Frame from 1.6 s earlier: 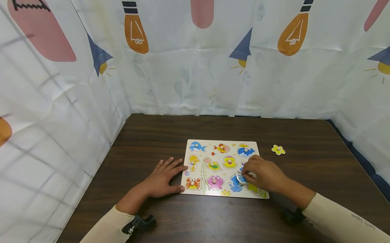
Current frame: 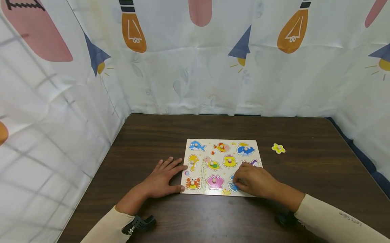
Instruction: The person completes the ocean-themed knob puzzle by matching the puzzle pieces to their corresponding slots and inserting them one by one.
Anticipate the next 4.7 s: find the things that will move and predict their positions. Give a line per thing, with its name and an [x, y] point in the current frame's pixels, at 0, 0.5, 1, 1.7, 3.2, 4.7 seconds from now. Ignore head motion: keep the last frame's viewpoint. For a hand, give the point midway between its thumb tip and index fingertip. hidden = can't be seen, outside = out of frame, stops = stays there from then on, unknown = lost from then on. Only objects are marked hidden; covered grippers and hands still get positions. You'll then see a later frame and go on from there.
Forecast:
yellow starfish puzzle piece: [278, 148] [278, 148] [278, 148] [278, 148] [277, 149] [261, 168]
right hand: [230, 187] [238, 180] [255, 165] [270, 155] [274, 149] [258, 173]

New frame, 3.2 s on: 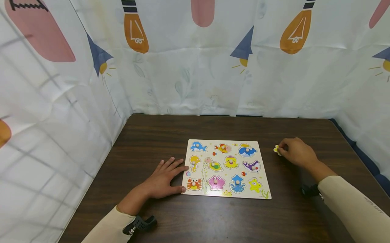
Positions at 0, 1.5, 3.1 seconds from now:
yellow starfish puzzle piece: [278, 150] [262, 169] [253, 184]
right hand: [276, 150] [260, 174] [250, 191]

